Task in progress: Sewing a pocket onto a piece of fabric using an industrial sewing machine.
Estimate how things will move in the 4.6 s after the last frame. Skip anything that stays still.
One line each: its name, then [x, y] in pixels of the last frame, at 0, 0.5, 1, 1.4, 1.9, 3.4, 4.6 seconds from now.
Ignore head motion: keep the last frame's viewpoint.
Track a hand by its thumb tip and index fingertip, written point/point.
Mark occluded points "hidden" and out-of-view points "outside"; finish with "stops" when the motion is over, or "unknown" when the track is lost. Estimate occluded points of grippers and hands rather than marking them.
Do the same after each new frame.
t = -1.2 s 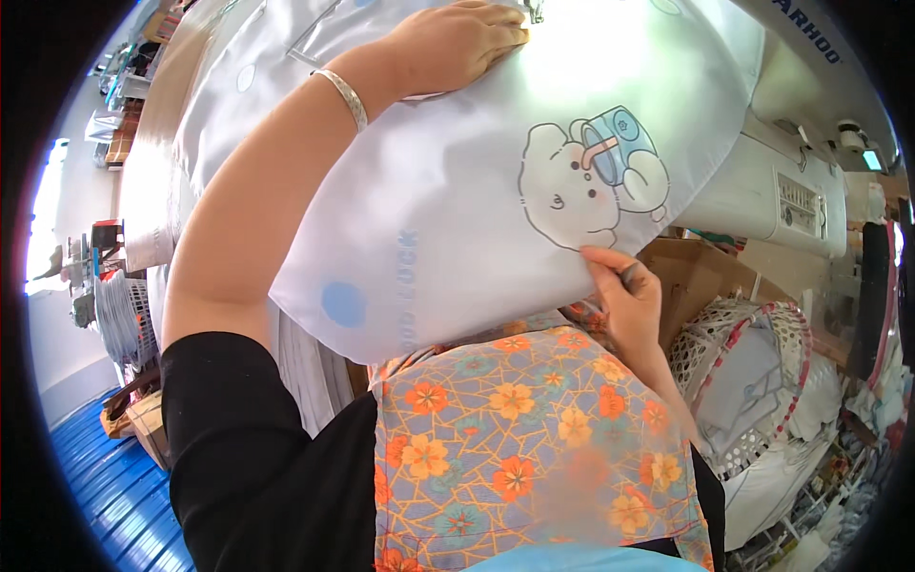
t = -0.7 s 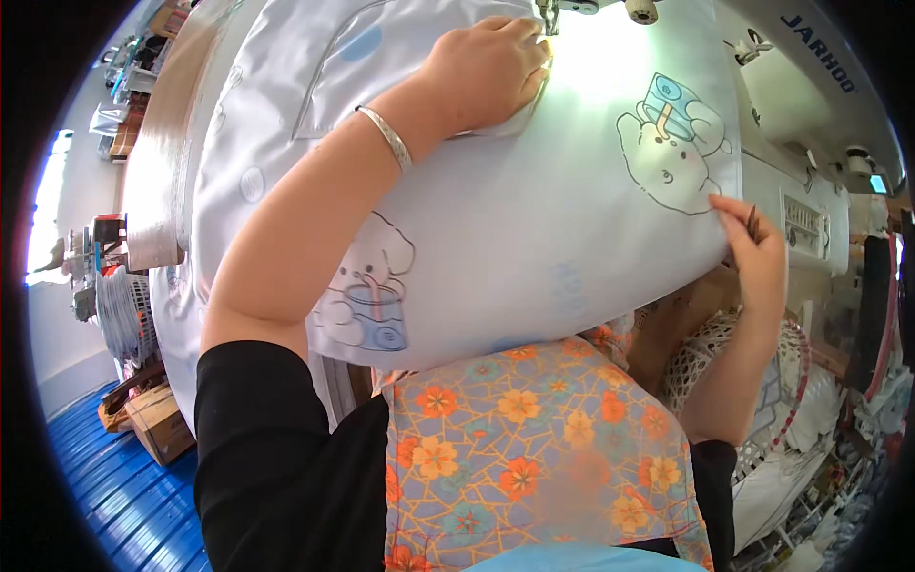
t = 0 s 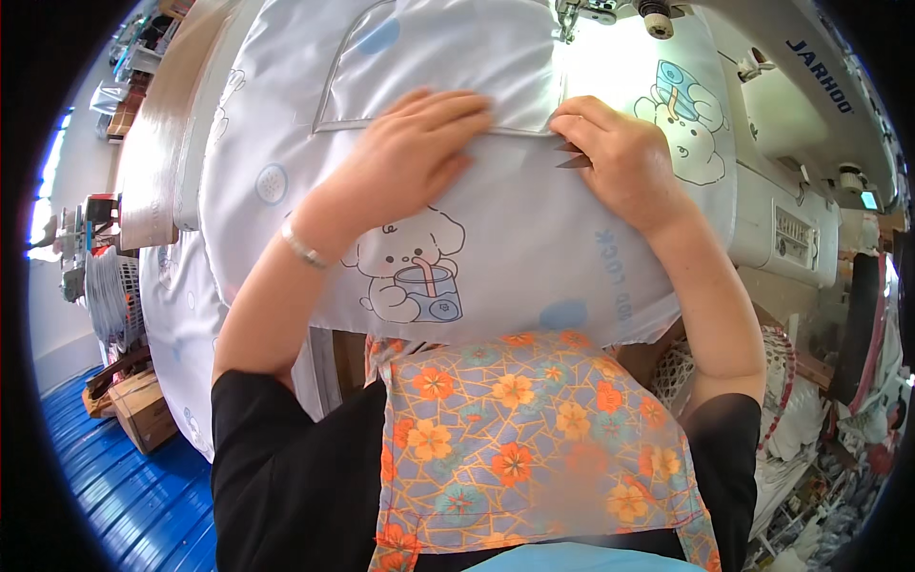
white puppy-print fabric with pocket: [465, 164] [453, 155] [454, 124] [457, 92] [462, 80] [394, 80] [342, 61]
small metal thread snips: [575, 156] [572, 162] [578, 123] [587, 81] [606, 74] [413, 57] [682, 147]
left hand: [450, 140]/[479, 107] [307, 140]/[331, 113] [317, 105]/[339, 84] [328, 73]/[349, 56] [343, 47]/[362, 33] [315, 62]/[315, 62] [350, 180]/[361, 139]
right hand: [580, 143]/[562, 124] [577, 150]/[561, 133] [580, 116]/[563, 94] [591, 83]/[571, 61] [608, 72]/[591, 55] [413, 70]/[420, 53] [671, 145]/[662, 125]

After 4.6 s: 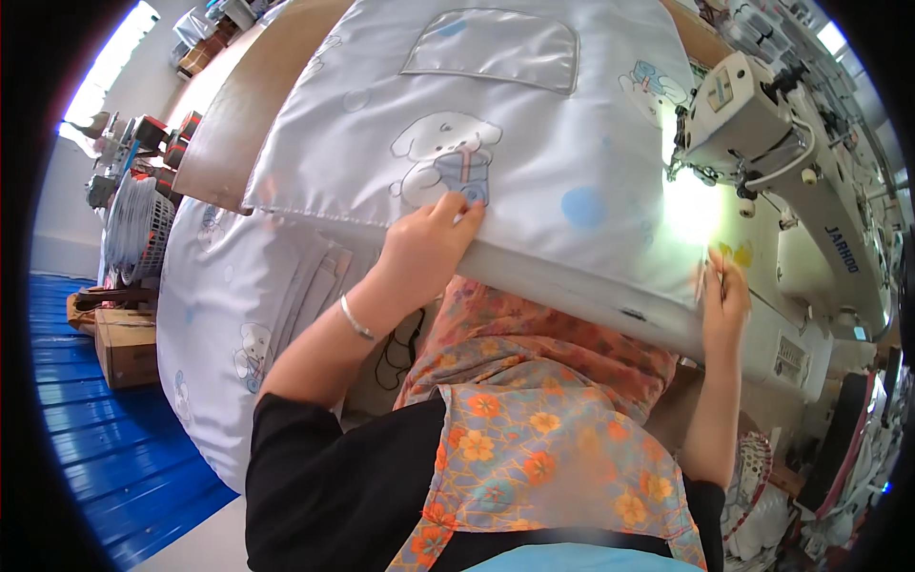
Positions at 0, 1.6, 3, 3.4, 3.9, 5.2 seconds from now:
white puppy-print fabric without pocket: [229, 315] [260, 332] [558, 277] [546, 244] [570, 254] [672, 358]
small metal thread snips: [719, 279] [729, 302] hidden hidden hidden hidden
left hand: [456, 234]/[478, 202] [273, 147]/[266, 124] [400, 107]/[387, 83] [336, 114]/[322, 98] [332, 107]/[319, 93] [612, 251]/[643, 216]
right hand: [711, 276]/[708, 257] [724, 289]/[725, 273] [714, 388]/[716, 371] [718, 381]/[724, 364] [717, 374]/[725, 357] [700, 462]/[704, 463]

